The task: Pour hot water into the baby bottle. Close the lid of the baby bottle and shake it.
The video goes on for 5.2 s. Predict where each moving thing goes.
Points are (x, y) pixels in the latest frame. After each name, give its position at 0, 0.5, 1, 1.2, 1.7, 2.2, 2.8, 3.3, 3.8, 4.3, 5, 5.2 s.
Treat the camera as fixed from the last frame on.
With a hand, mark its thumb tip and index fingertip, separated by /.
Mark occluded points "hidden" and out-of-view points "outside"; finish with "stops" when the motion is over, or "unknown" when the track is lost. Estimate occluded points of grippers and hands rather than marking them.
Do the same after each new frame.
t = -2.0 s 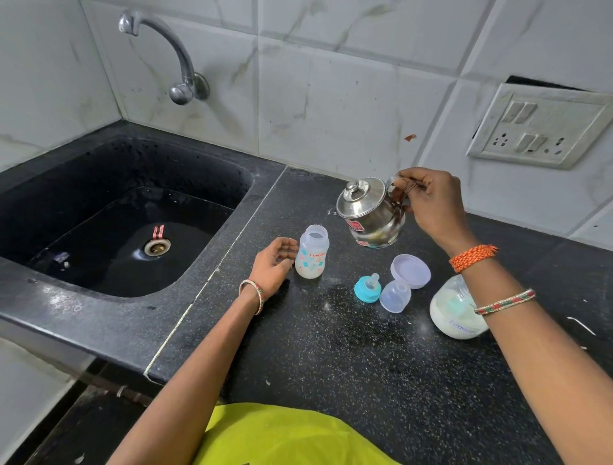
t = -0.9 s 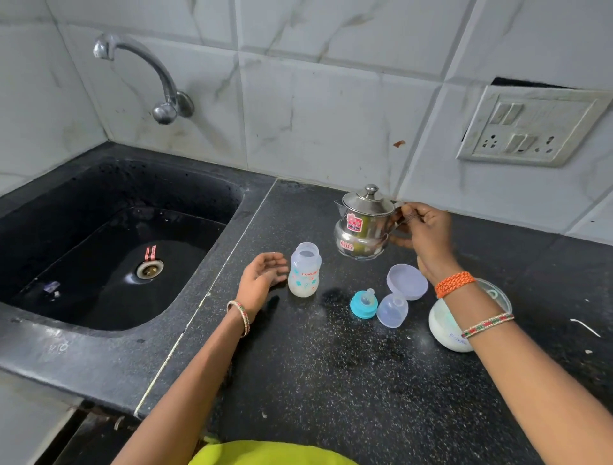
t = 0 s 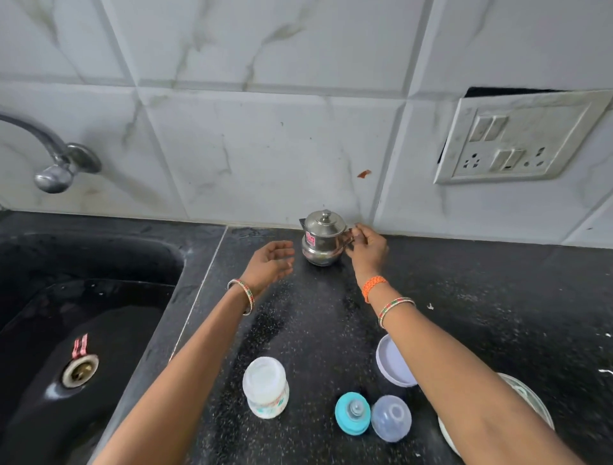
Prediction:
teal bottle ring with nipple: (352, 412) (352, 412) (352, 412) (347, 412) (266, 368) (256, 377) (260, 380) (260, 373) stops
left hand: (289, 266)/(292, 247) (278, 282)/(282, 261) (235, 372)/(231, 341) (234, 405)/(229, 355) (281, 424)/(256, 363) (285, 413)/(263, 372) stops
right hand: (354, 233)/(355, 227) (347, 237)/(348, 213) (331, 427)/(324, 373) (352, 428)/(344, 393) (275, 389)/(253, 356) (267, 392)/(244, 365) (264, 406)/(233, 341) (245, 414)/(256, 342) (264, 393)/(255, 352) (262, 396)/(255, 358) (262, 404)/(246, 332) (237, 398)/(257, 328)

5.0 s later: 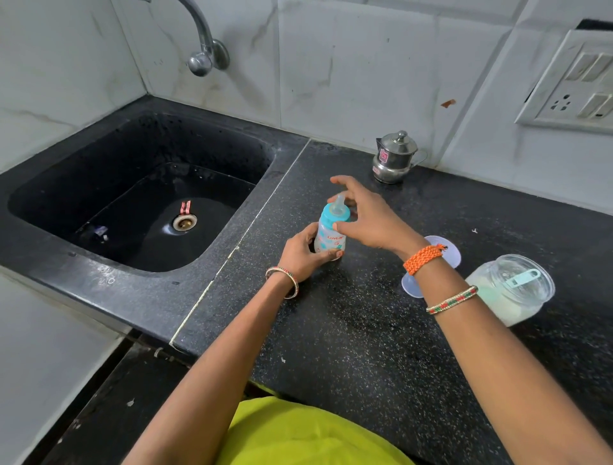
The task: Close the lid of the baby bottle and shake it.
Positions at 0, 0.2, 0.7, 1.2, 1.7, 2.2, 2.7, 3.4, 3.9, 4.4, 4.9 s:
patterned baby bottle: (330, 239) (330, 240) (329, 238) (333, 245) (355, 210) (380, 207) (369, 220) (353, 248) (369, 253) (370, 259) (369, 260)
teal bottle ring with nipple: (336, 213) (336, 211) (335, 214) (337, 220) (360, 176) (400, 150) (382, 169) (358, 212) (368, 228) (373, 235) (373, 234)
clear dome bottle cap: (411, 286) (411, 286) (411, 286) (411, 286) (411, 286) (411, 286) (411, 286) (411, 286) (411, 286) (411, 286) (416, 203)
left hand: (340, 253)/(331, 227) (339, 252)/(329, 228) (342, 252)/(331, 229) (341, 261)/(335, 234) (373, 223)/(350, 216) (395, 211)/(401, 213) (381, 221)/(389, 221) (371, 247)/(362, 234) (382, 265)/(373, 238) (387, 272)/(373, 242) (387, 273)/(374, 243)
right hand: (333, 229)/(332, 181) (318, 218)/(339, 181) (334, 231)/(345, 178) (342, 230)/(354, 188) (355, 172)/(353, 191) (381, 154)/(365, 161) (349, 177)/(359, 179) (420, 228)/(429, 222) (423, 260)/(423, 233) (406, 248)/(430, 232) (407, 204)/(427, 181)

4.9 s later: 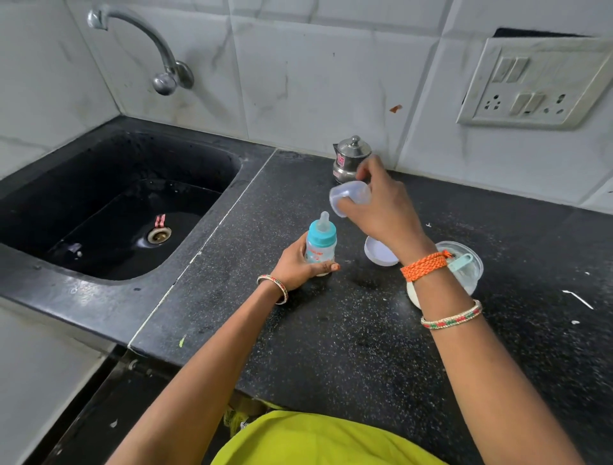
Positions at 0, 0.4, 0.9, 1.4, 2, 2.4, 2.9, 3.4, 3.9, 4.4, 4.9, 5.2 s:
patterned baby bottle: (320, 255) (314, 254) (316, 253) (320, 250) (356, 163) (378, 119) (362, 143) (366, 117) (333, 162) (348, 140) (365, 152) (400, 129)
teal bottle ring with nipple: (322, 231) (320, 233) (317, 236) (326, 229) (398, 142) (431, 100) (407, 108) (416, 84) (362, 119) (386, 100) (409, 108) (460, 103)
clear dome bottle cap: (349, 197) (320, 225) (322, 223) (329, 213) (421, 137) (460, 97) (429, 97) (441, 75) (376, 101) (405, 86) (434, 86) (491, 94)
left hand: (338, 267)/(327, 240) (330, 264)/(325, 243) (327, 256)/(326, 234) (328, 274)/(324, 242) (321, 196)/(314, 172) (312, 170)/(316, 162) (315, 147)/(342, 167) (315, 138)/(347, 163) (320, 138)/(349, 158) (306, 127)/(328, 147) (300, 171)/(306, 170) (305, 162)/(311, 161)
right hand: (339, 198)/(357, 177) (314, 234)/(311, 210) (301, 245)/(313, 208) (309, 251)/(335, 200) (382, 135)/(441, 125) (396, 94)/(474, 70) (392, 104)/(453, 82) (393, 78)/(454, 58) (352, 127)/(394, 73) (358, 111)/(416, 72) (378, 122)/(454, 80) (403, 118)/(465, 96)

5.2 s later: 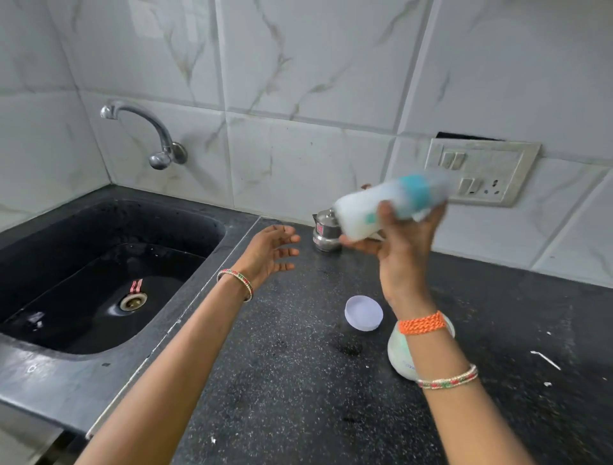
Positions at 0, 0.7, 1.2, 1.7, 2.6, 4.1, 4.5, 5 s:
patterned baby bottle: (369, 211) (323, 246) (336, 245) (340, 192) (314, 223) (353, 209) (314, 253) (299, 310)
teal bottle ring with nipple: (414, 194) (354, 212) (345, 222) (352, 213) (348, 188) (393, 209) (342, 225) (301, 287)
clear dome bottle cap: (437, 187) (370, 195) (351, 202) (364, 230) (362, 177) (409, 212) (355, 213) (302, 273)
left hand: (289, 234)/(294, 232) (301, 228)/(305, 229) (301, 228)/(309, 228) (296, 225)/(302, 225) (276, 233)/(281, 232) (282, 250)/(297, 249) (282, 252)/(291, 251) (284, 301)/(288, 291)
right hand: (371, 205)/(418, 187) (328, 238)/(350, 202) (326, 252)/(342, 207) (316, 216)/(358, 174) (328, 197)/(371, 168) (369, 197)/(396, 197) (320, 239)/(354, 202) (291, 311)/(296, 259)

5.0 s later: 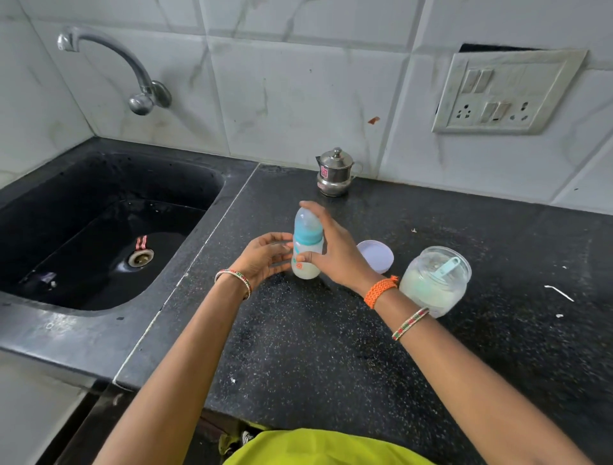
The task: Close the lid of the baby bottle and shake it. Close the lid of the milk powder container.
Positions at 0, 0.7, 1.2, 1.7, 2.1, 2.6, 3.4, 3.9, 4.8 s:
lavender round jar lid: (374, 256) (372, 257) (405, 212) (425, 249) (384, 247) (391, 251) (387, 235) (401, 153) (394, 160)
clear milk powder jar: (435, 282) (435, 282) (436, 285) (413, 274) (388, 270) (389, 273) (385, 266) (396, 179) (388, 180)
left hand: (291, 249)/(295, 239) (312, 280)/(314, 289) (417, 309)/(388, 255) (428, 291)/(403, 243) (402, 283)/(374, 238) (402, 284)/(375, 238) (387, 293)/(350, 230) (361, 213)/(367, 189) (269, 233)/(276, 232)
right hand: (300, 259)/(301, 204) (361, 269)/(357, 235) (390, 216)/(418, 208) (417, 268)/(416, 226) (385, 267)/(366, 229) (391, 272)/(368, 245) (367, 245)/(387, 226) (385, 166)/(404, 153) (284, 272)/(297, 241)

